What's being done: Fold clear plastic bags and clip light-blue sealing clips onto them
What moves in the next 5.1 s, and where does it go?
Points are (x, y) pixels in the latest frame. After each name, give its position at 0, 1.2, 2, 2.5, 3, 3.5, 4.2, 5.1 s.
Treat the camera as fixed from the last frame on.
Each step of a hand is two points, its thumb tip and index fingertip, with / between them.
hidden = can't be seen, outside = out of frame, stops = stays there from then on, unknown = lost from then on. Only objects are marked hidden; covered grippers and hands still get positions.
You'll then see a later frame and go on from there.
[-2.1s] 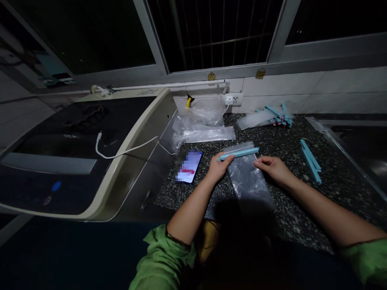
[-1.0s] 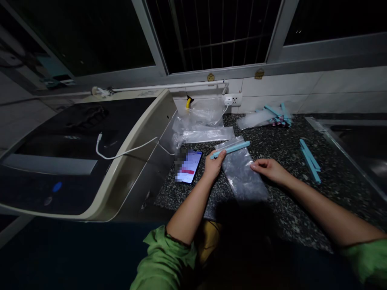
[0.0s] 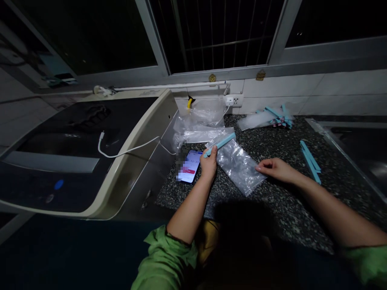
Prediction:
light-blue sealing clip: (221, 144) (237, 158) (250, 146) (266, 121) (271, 110) (266, 110) (256, 117) (256, 117)
clear plastic bag: (237, 164) (240, 182) (245, 171) (253, 136) (254, 117) (251, 117) (245, 121) (245, 121)
clear plastic bag: (208, 135) (208, 135) (208, 135) (208, 135) (208, 135) (208, 135) (207, 134) (224, 111)
left hand: (217, 145)/(216, 151) (232, 154)/(231, 158) (241, 164)/(238, 165) (231, 136)/(242, 140) (251, 129)/(246, 126) (250, 127)/(238, 123) (228, 143)/(227, 139) (228, 144)/(224, 140)
right hand: (255, 169)/(260, 174) (258, 161)/(257, 157) (262, 154)/(263, 153) (271, 131)/(272, 130) (272, 120)/(276, 119) (267, 120)/(272, 118) (225, 127)/(226, 129) (254, 103)/(253, 104)

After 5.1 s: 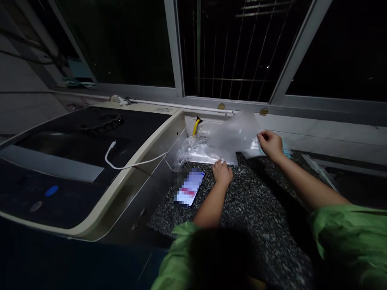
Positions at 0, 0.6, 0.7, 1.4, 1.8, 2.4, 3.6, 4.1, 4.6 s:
clear plastic bag: (231, 139) (272, 173) (278, 181) (282, 200) (283, 206) (271, 215) (256, 191) (247, 198) (248, 201)
left hand: (229, 168)/(226, 163) (236, 173)/(230, 169) (233, 172)/(226, 168) (228, 176)/(218, 166) (243, 196)/(240, 184) (260, 228)/(264, 223) (226, 198)/(224, 199) (220, 208)/(219, 215) (221, 209)/(219, 217)
right hand: (258, 135)/(257, 135) (302, 169)/(300, 169) (308, 176)/(307, 177) (322, 209)/(323, 208) (318, 218)/(319, 215) (305, 236)/(305, 232) (270, 212)/(270, 212) (270, 209)/(275, 216) (274, 218)/(279, 221)

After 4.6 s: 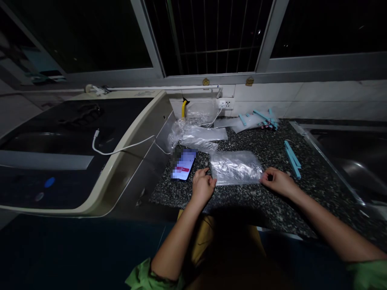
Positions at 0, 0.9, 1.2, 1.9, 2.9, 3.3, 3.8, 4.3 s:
clear plastic bag: (236, 168) (238, 166) (237, 165) (243, 162) (246, 163) (242, 163) (243, 182) (234, 183)
left hand: (215, 179)/(213, 186) (218, 181)/(218, 183) (218, 177)/(218, 178) (236, 164)/(238, 158) (222, 152)/(220, 154) (219, 151)/(218, 152) (219, 152)/(215, 157) (217, 149)/(212, 151)
right hand: (261, 179)/(265, 181) (262, 181)/(262, 180) (257, 179)/(256, 179) (247, 160)/(244, 162) (263, 151)/(262, 142) (265, 160)/(264, 158) (277, 157)/(280, 157) (253, 152)/(255, 153)

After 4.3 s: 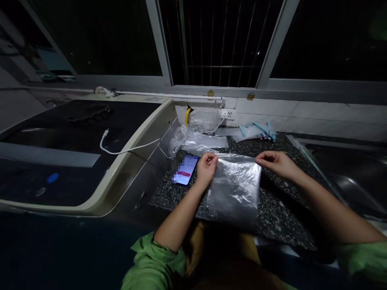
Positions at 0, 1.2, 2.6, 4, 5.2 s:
clear plastic bag: (235, 189) (249, 194) (231, 188) (228, 180) (237, 168)
left hand: (220, 155)/(215, 158) (240, 169)/(236, 171) (221, 157)/(217, 162) (216, 155)/(213, 160) (224, 158)/(222, 162)
right hand: (254, 160)/(255, 162) (248, 158)/(252, 163) (235, 176)/(238, 179) (242, 176)/(248, 180) (261, 151)/(256, 157)

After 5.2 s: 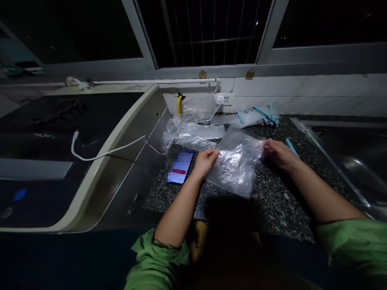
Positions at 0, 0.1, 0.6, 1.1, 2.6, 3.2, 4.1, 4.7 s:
clear plastic bag: (236, 161) (234, 157) (226, 162) (237, 156) (241, 182) (232, 174) (229, 166) (232, 166)
left hand: (221, 152)/(219, 155) (218, 150)/(218, 153) (211, 153)/(211, 156) (218, 154)/(214, 155) (224, 155)/(223, 158) (221, 154)/(217, 156) (211, 148)/(208, 151) (215, 150)/(213, 153)
right hand: (264, 141)/(257, 147) (260, 145)/(255, 150) (234, 159)/(238, 161) (247, 153)/(248, 153) (234, 167)/(240, 173) (237, 168)/(242, 172) (245, 163)/(240, 158) (249, 153)/(246, 154)

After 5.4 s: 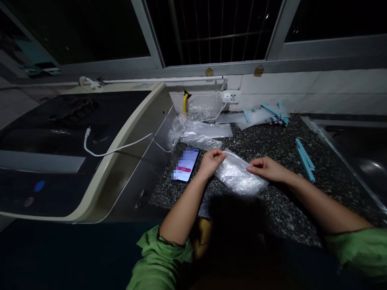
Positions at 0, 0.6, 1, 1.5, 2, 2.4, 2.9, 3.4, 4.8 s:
clear plastic bag: (239, 174) (239, 181) (242, 185) (242, 188) (231, 174) (239, 187) (242, 184) (244, 185) (240, 175)
left hand: (228, 153)/(223, 156) (230, 155)/(225, 158) (233, 157)/(229, 159) (230, 158)/(229, 161) (220, 150)/(219, 153) (231, 157)/(230, 160) (229, 159)/(228, 162) (236, 162)/(231, 166) (238, 161)/(234, 165)
right hand: (246, 169)/(252, 175) (246, 178)/(252, 183) (240, 172)/(249, 178) (239, 174)/(248, 180) (243, 178)/(256, 182) (239, 175)/(245, 180) (241, 173)/(251, 178) (244, 163)/(247, 167) (252, 155)/(253, 157)

